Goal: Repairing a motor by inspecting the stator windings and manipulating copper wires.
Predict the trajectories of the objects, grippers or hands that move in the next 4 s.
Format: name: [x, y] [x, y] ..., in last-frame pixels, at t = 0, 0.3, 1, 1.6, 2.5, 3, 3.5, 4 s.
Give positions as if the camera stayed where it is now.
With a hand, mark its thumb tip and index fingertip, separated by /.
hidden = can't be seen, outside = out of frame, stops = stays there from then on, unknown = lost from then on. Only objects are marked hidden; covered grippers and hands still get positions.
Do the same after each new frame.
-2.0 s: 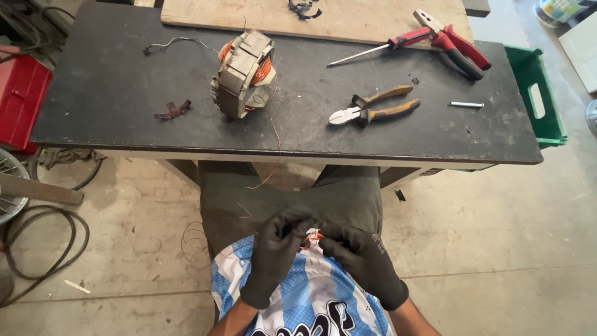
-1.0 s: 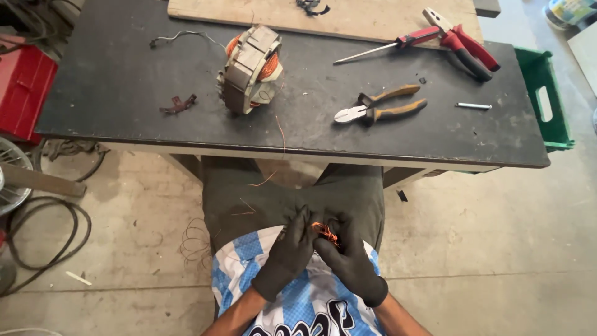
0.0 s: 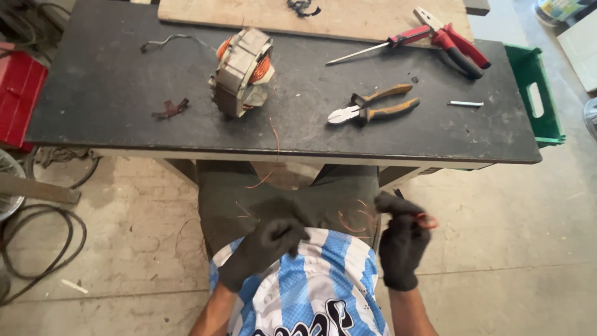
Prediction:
copper wire bundle: [422, 220] [493, 213] [387, 199] [356, 213] [357, 250] [351, 259] [365, 256] [383, 246]
left hand: [302, 230]/[303, 236] [240, 227]/[244, 222] [229, 222]/[224, 208] [290, 209]/[289, 207] [328, 285]/[302, 282] [304, 274]/[281, 294] [302, 279]/[282, 301] [318, 274]/[297, 280]
right hand: [409, 208]/[382, 203] [478, 202]/[463, 199] [373, 200]/[362, 204] [362, 219]/[346, 237] [357, 259]/[353, 277] [331, 254]/[355, 277] [349, 250]/[364, 281] [364, 239]/[378, 266]

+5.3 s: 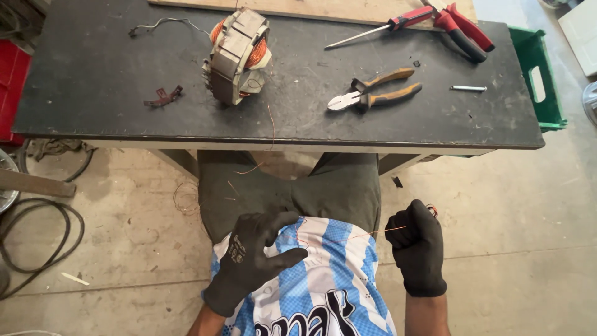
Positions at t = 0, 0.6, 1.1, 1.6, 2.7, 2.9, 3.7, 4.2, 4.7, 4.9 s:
copper wire bundle: [430, 211] [348, 237] [350, 247] [332, 247] [319, 223] [254, 220] [320, 224] [260, 241] [262, 244] [259, 238]
left hand: [305, 253]/[299, 222] [312, 258]/[309, 222] [315, 236]/[301, 202] [313, 225]/[321, 235] [313, 222]/[321, 224] [317, 225]/[318, 222] [317, 223]/[326, 237] [323, 228]/[322, 203] [315, 224]/[322, 208] [315, 223]/[322, 204]
right hand: [397, 222]/[420, 230] [376, 205]/[390, 169] [334, 216]/[331, 220] [335, 205]/[326, 208] [359, 221]/[337, 212] [345, 224]/[338, 233] [354, 217]/[344, 213] [346, 209]/[338, 201] [336, 209]/[328, 208] [335, 216]/[327, 205]

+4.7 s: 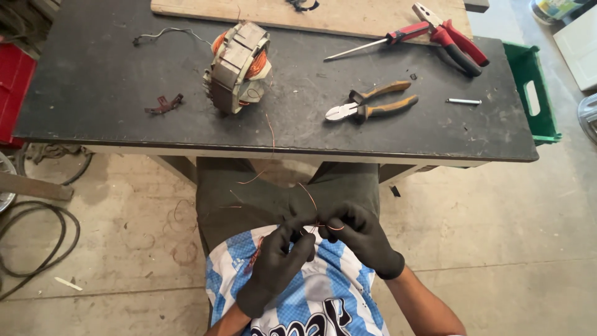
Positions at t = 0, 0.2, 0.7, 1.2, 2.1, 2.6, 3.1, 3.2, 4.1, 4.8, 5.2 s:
copper wire bundle: [256, 254] [253, 248] [303, 233] [263, 236] [303, 245] [298, 230] [314, 223] [314, 223] [315, 230] [312, 242] [319, 242]
left hand: [309, 235]/[317, 219] [309, 234]/[317, 214] [312, 238]/[323, 222] [313, 237]/[318, 215] [299, 244]/[293, 247] [292, 243]/[299, 237] [322, 227]/[320, 225] [321, 225]/[321, 208] [294, 237]/[308, 236] [284, 241]/[289, 242] [316, 249]/[308, 239]
right hand: [330, 221]/[322, 219] [328, 227]/[321, 216] [337, 224]/[319, 220] [333, 214]/[332, 243] [358, 201]/[355, 227] [357, 202]/[361, 228] [355, 206]/[356, 234] [352, 207]/[353, 235] [359, 213]/[337, 207] [369, 187]/[359, 186] [342, 245]/[329, 237]

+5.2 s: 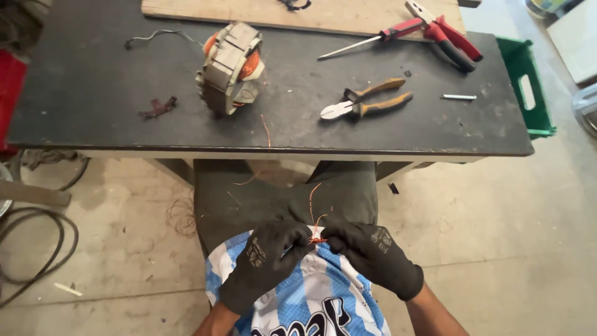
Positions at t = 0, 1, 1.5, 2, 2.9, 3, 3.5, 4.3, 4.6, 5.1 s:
copper wire bundle: [316, 241] [300, 229] [288, 227] [381, 181] [406, 206] [395, 212] [387, 226] [305, 244] [294, 234] [303, 231]
left hand: [314, 249]/[305, 238] [295, 248]/[314, 234] [287, 258]/[303, 244] [279, 268]/[293, 258] [136, 230]/[145, 255] [104, 235]/[114, 260] [30, 257]/[37, 273] [297, 252]/[285, 220] [303, 239]/[317, 225] [308, 233]/[311, 231]
right hand: [340, 243]/[326, 236] [315, 220]/[311, 224] [309, 230]/[299, 212] [378, 174]/[351, 175] [433, 180]/[435, 204] [418, 184]/[420, 208] [397, 197]/[405, 221] [316, 244]/[314, 216] [320, 238]/[325, 226] [319, 244]/[314, 240]

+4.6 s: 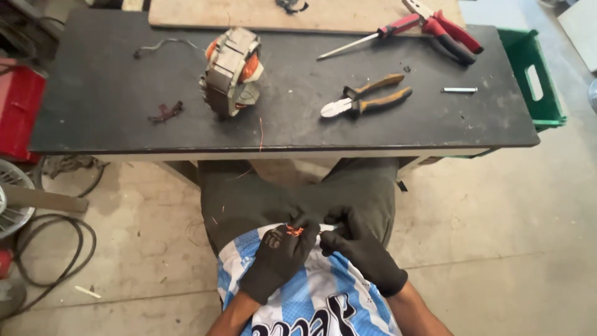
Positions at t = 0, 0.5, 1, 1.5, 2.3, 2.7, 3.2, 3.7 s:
left hand: [306, 235]/[318, 221] [310, 229]/[312, 228] [301, 235]/[309, 224] [306, 230]/[314, 221] [301, 230]/[308, 221] [303, 229]/[304, 227] stops
right hand: [321, 233]/[325, 222] [321, 240]/[316, 236] [315, 240]/[319, 248] [319, 241]/[324, 246] [315, 232]/[325, 249] [320, 228]/[328, 257] [320, 227]/[330, 259] [321, 221]/[329, 249]

